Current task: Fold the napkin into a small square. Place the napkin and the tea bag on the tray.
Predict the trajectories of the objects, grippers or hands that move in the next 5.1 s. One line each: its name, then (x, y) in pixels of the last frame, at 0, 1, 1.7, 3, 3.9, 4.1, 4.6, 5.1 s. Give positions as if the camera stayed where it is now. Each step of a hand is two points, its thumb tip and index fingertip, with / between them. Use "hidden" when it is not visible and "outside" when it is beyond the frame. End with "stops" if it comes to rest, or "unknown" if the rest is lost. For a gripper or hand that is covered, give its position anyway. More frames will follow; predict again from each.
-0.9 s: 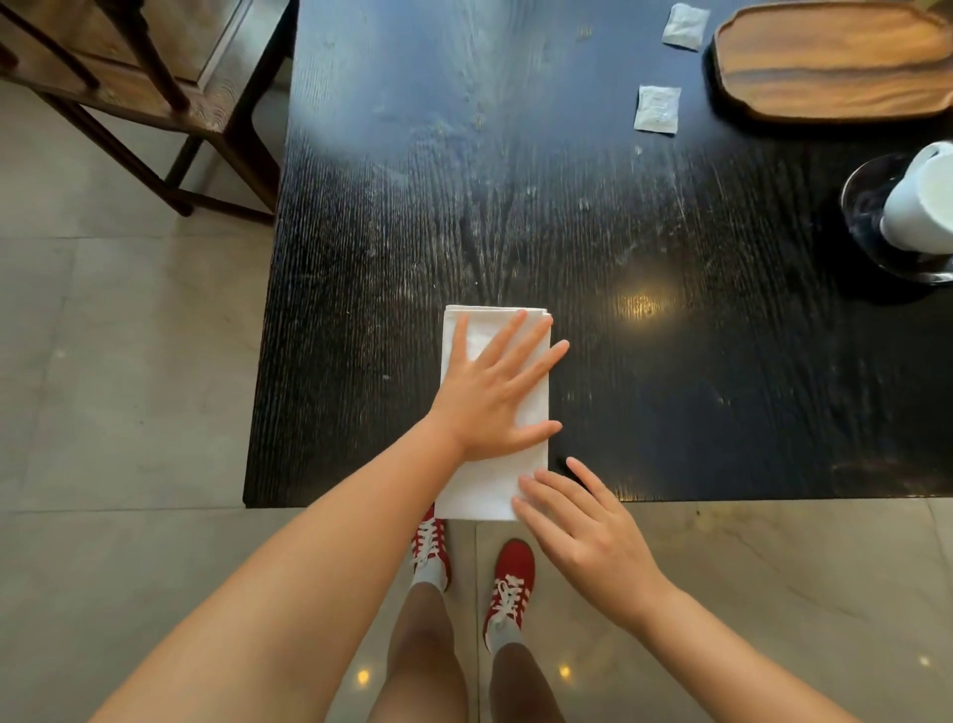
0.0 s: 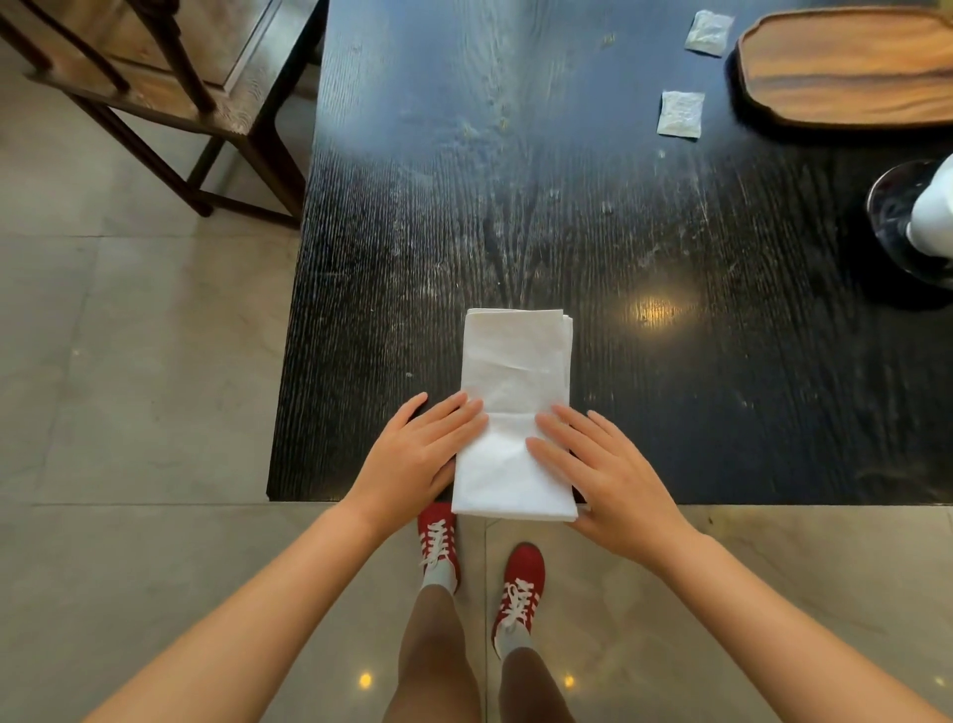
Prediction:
white napkin: (515, 413) (514, 355) (521, 395) (784, 473) outside outside (929, 5) (881, 30)
left hand: (468, 447)/(482, 413) (499, 370)/(493, 312) (488, 398)/(483, 344) (653, 416)/(656, 409) (822, 106)/(815, 107) (819, 72)/(836, 33) (823, 47)/(835, 27) (798, 71)/(808, 51)
right hand: (546, 503)/(536, 439) (537, 366)/(537, 307) (536, 407)/(550, 355) (805, 451)/(789, 431) outside outside (938, 45)/(951, 31) (894, 51)/(894, 44)

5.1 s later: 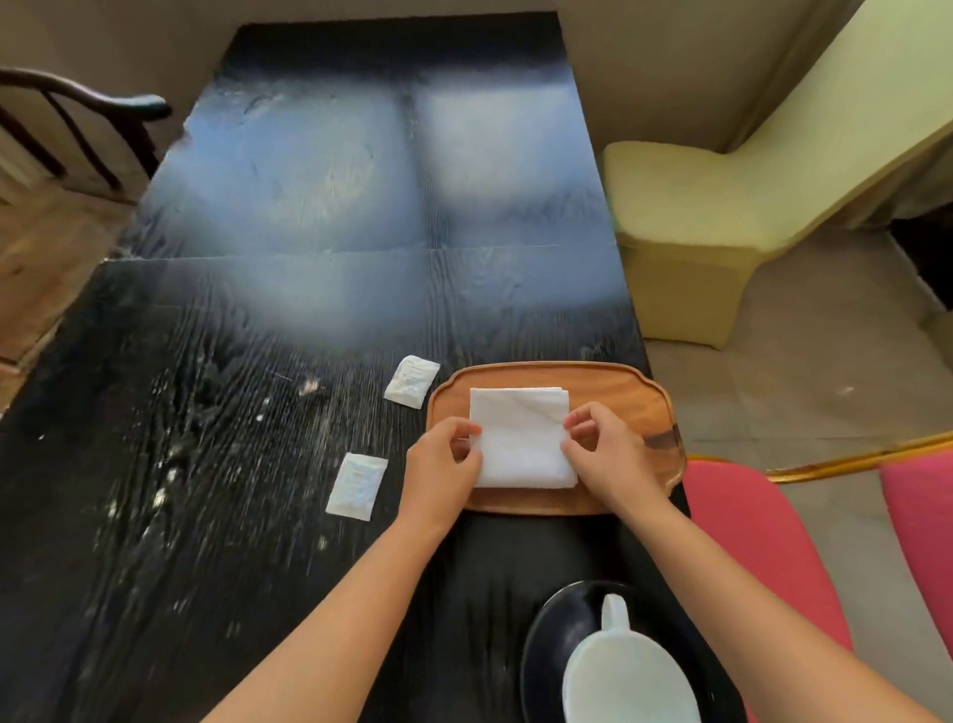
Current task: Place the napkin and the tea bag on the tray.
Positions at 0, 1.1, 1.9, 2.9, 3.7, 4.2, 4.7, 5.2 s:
small tea bag: (356, 486) (361, 463) (322, 524) (293, 536) (377, 492) (538, 477) (619, 437) (606, 436)
small tea bag: (411, 382) (411, 382) (392, 403) (265, 540) (356, 495) (536, 478) (627, 434) (615, 432)
left hand: (470, 450)/(482, 427) (368, 439)/(361, 425) (287, 533)/(286, 539) (245, 555)/(264, 526) (342, 506)/(353, 465) (514, 480)/(510, 471) (619, 471)/(613, 422) (634, 497)/(629, 435)
right hand: (564, 434)/(565, 425) (481, 402)/(485, 363) (404, 421)/(403, 404) (277, 552)/(296, 471) (402, 522)/(381, 475) (554, 465)/(559, 450) (631, 428)/(639, 418) (632, 421)/(628, 418)

